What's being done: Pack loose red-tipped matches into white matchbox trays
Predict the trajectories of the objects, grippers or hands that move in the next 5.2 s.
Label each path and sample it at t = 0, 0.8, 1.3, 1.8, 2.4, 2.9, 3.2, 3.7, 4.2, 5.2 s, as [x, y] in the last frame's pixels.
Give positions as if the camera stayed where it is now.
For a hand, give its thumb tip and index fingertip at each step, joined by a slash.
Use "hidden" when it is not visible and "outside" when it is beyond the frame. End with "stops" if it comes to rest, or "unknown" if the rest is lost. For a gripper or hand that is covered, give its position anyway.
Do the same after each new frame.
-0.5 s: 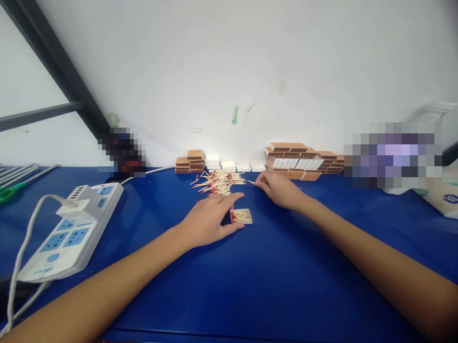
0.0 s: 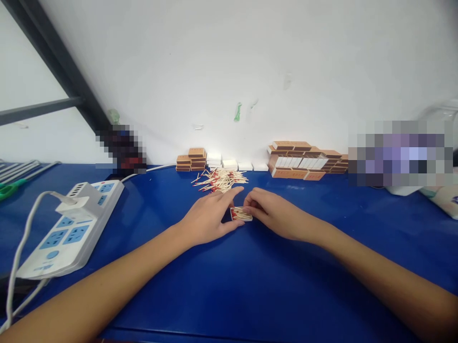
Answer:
few red-tipped matches: hidden hidden hidden hidden [242, 176] [242, 207] [242, 210] hidden hidden hidden
left hand: [243, 223]/[244, 190] [243, 223]/[244, 190] [243, 224]/[244, 191] [246, 229]/[250, 197] [245, 228]/[248, 198] [241, 223]/[244, 190] [243, 224]/[245, 190] stops
right hand: [245, 207]/[248, 212] [241, 211]/[246, 216] [245, 211]/[247, 214] [247, 188]/[247, 187] [245, 179]/[244, 181] [250, 204]/[252, 209] [249, 208]/[252, 212] [248, 211]/[247, 215] [246, 214]/[248, 219] [245, 212]/[250, 217]

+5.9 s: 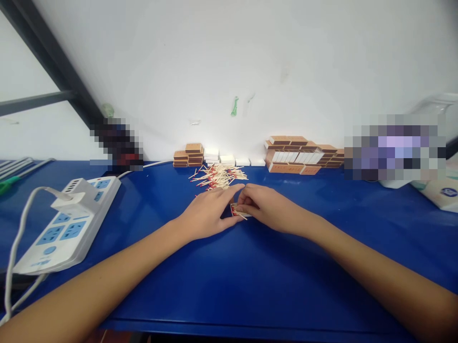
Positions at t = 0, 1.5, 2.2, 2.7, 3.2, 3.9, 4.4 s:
red-tipped match: hidden hidden hidden hidden hidden [234, 178] [239, 186]
right hand: [240, 206]/[244, 210] [248, 193]/[239, 191] [241, 214]/[245, 209] [244, 206]/[247, 210] [239, 213]/[228, 217] [237, 178]/[239, 179] [245, 184]/[249, 187]

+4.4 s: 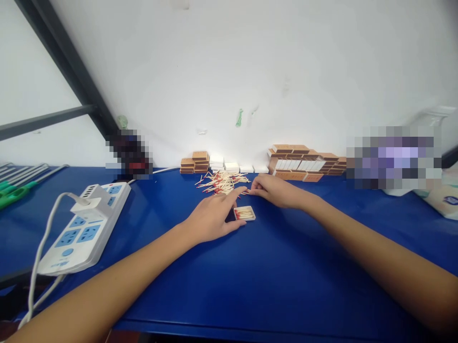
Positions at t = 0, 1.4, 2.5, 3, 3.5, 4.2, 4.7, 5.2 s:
white matchbox tray full of matches: [245, 213] [246, 213] [246, 214] [246, 214] [246, 214] [246, 214] [246, 213] [243, 199]
brown matchbox sleeve: hidden hidden hidden hidden hidden hidden [329, 155] [302, 166]
red-tipped match: [245, 192] [246, 212] hidden hidden hidden hidden hidden hidden
left hand: [243, 222]/[247, 189] [245, 223]/[249, 188] [244, 222]/[249, 188] [245, 222]/[247, 189] [245, 222]/[248, 189] [246, 222]/[244, 207] [246, 220]/[243, 209] [243, 208]/[238, 196]
right hand: [250, 190]/[255, 193] [251, 206]/[252, 210] [252, 207]/[255, 212] [248, 209]/[248, 212] [249, 208]/[253, 212] [332, 153]/[339, 151] [328, 156]/[329, 158] unknown

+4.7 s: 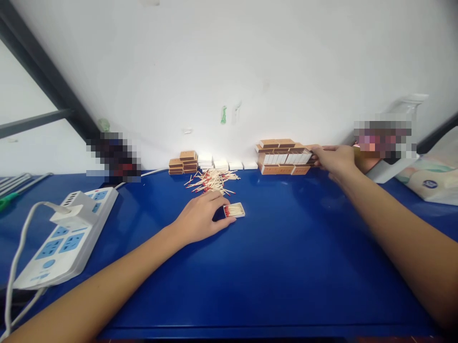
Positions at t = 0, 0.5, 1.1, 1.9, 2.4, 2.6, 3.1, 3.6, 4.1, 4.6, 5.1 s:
white matchbox tray full of matches: [234, 211] [229, 197] [226, 192] [229, 192] hidden hidden hidden hidden hidden hidden hidden
brown matchbox sleeve: [313, 149] [285, 162] [242, 182] [245, 185] [235, 200] [234, 198] [198, 166] [173, 158] stops
left hand: [234, 218]/[230, 207] [230, 206]/[224, 195] [228, 200]/[222, 188] [230, 202]/[225, 187] [238, 215]/[231, 196] [233, 210]/[228, 192] [198, 176]/[190, 164] [169, 159]/[164, 150] [170, 163]/[166, 158] [178, 162]/[176, 159] [214, 190]/[217, 185]

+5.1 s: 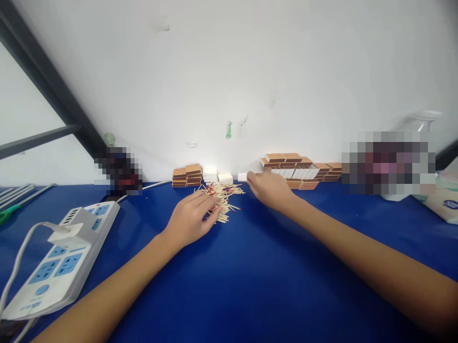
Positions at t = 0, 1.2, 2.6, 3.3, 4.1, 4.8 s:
white matchbox tray: [244, 177] [252, 256] [243, 232] [240, 226] [244, 237] [244, 234]
red-tipped match: hidden hidden [252, 217] [239, 228] [243, 237] [243, 236]
red-tipped match: hidden hidden hidden hidden [250, 218] [241, 231]
left hand: [220, 209]/[223, 204] [256, 272]/[243, 254] [243, 242]/[236, 231] [241, 233]/[235, 224] [246, 249]/[238, 234] [246, 245]/[239, 231]
right hand: [250, 182]/[252, 182] [247, 207]/[248, 208] [259, 217]/[243, 208] [244, 221]/[244, 224] [253, 214]/[253, 213] [250, 213]/[244, 217]

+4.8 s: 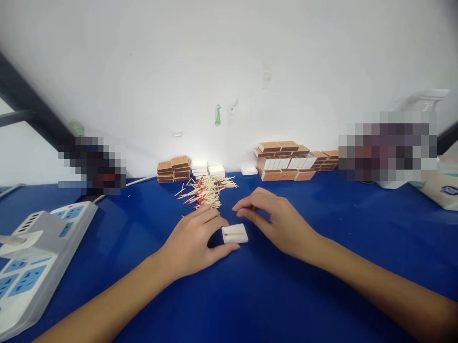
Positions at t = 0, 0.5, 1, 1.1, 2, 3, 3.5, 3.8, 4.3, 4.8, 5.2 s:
small bunch of red-tipped matches: hidden hidden hidden hidden [225, 185] [249, 215] [253, 215] [253, 215] [249, 215] [249, 216] [249, 212]
left hand: [237, 245]/[230, 230] [235, 234]/[228, 224] [235, 236]/[228, 225] [237, 241]/[230, 227] stops
right hand: [241, 210]/[235, 214] [234, 217]/[233, 221] [239, 217]/[240, 222] [243, 205]/[242, 208] [231, 188]/[234, 187] [252, 216]/[259, 217] [268, 214]/[272, 215] [262, 209]/[267, 212] [249, 217]/[254, 216] [250, 214]/[256, 220] [249, 210]/[257, 215]

